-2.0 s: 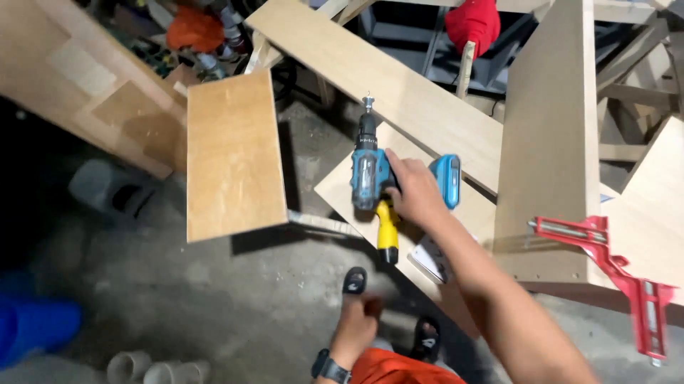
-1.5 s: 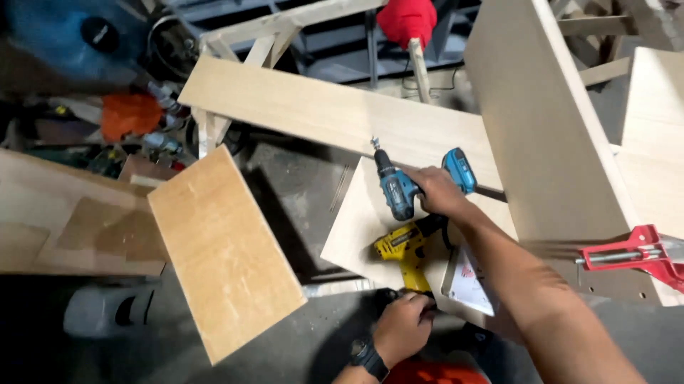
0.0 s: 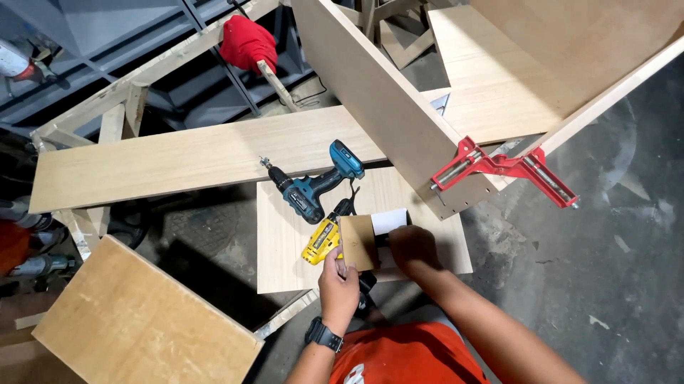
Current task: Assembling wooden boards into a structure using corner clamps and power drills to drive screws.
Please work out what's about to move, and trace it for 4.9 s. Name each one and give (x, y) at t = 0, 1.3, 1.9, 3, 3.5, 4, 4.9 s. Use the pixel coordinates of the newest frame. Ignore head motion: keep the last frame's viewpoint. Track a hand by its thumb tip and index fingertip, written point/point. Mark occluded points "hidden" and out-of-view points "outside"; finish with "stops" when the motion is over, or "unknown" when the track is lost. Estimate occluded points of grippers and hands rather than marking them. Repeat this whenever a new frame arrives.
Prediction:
yellow cordless drill: (324, 238) (324, 238) (324, 238) (332, 254) (499, 330) (659, 323) (678, 235)
small white cardboard screw box: (376, 240) (379, 239) (394, 235) (394, 235) (394, 235) (394, 235) hidden
small dark screw: hidden hidden hidden hidden (431, 281) (665, 238) outside
left hand: (351, 265)/(344, 250) (359, 263)/(346, 247) (363, 293)/(369, 264) (298, 302)/(298, 295) (449, 292)/(448, 286) (672, 240)/(671, 240) outside
right hand: (389, 241)/(399, 247) (406, 236)/(402, 237) (376, 255)/(378, 251) (337, 295)/(339, 256) (526, 359)/(517, 327) outside outside

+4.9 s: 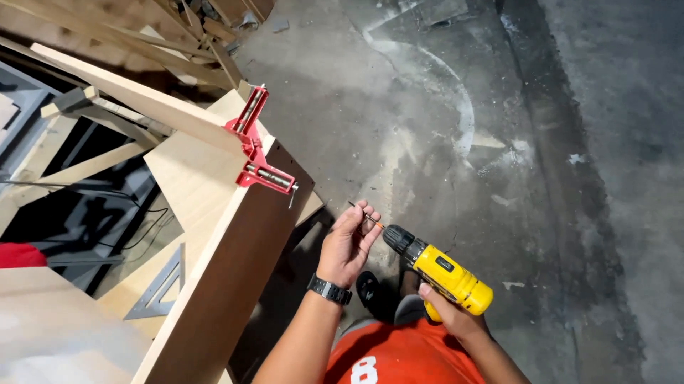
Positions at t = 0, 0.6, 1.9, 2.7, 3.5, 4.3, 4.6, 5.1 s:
yellow cordless drill: (444, 269) (475, 226) (382, 220) (381, 222) (381, 219) stops
small dark screw: (357, 208) (402, 168) (315, 185) (313, 183) stops
left hand: (360, 210)/(365, 206) (408, 171)/(411, 170) (315, 189)/(317, 185) (313, 184)/(317, 183) (311, 187)/(316, 186) (333, 199)/(333, 197) (300, 212)/(311, 196) (191, 87)/(184, 95)
right hand: (424, 291)/(429, 284) (460, 250)/(462, 243) (372, 240)/(372, 222) (369, 240)/(373, 220) (371, 239)/(378, 234) (369, 237)/(373, 225) (370, 235)/(375, 234) (368, 240)/(367, 229)

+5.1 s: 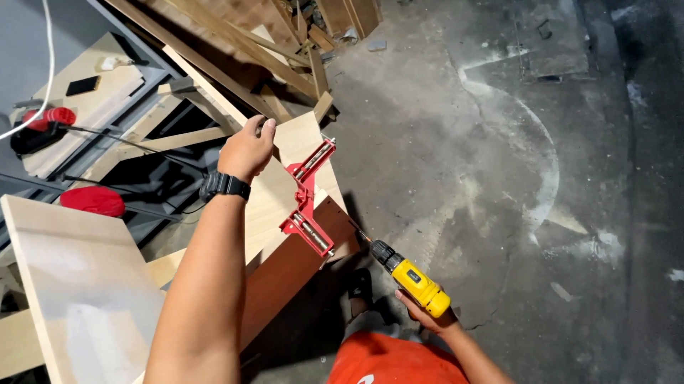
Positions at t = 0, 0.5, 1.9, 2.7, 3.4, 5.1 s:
yellow cordless drill: (414, 279) (411, 281) (402, 275) (399, 269) (448, 282) (482, 334)
left hand: (272, 123)/(264, 123) (270, 139)/(271, 142) (270, 138)/(271, 141) (269, 139)/(270, 143) (374, 255)/(372, 243) (392, 242)/(401, 242)
right hand: (396, 300)/(399, 287) (395, 299)/(402, 279) (388, 285)/(393, 275) (391, 276)/(394, 268) (439, 300)/(447, 280) (469, 339)/(489, 330)

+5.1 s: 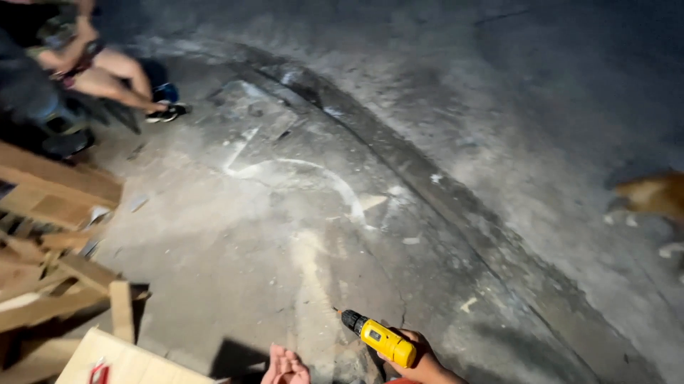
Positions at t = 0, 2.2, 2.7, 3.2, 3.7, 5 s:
yellow cordless drill: (381, 339) hidden hidden outside outside hidden

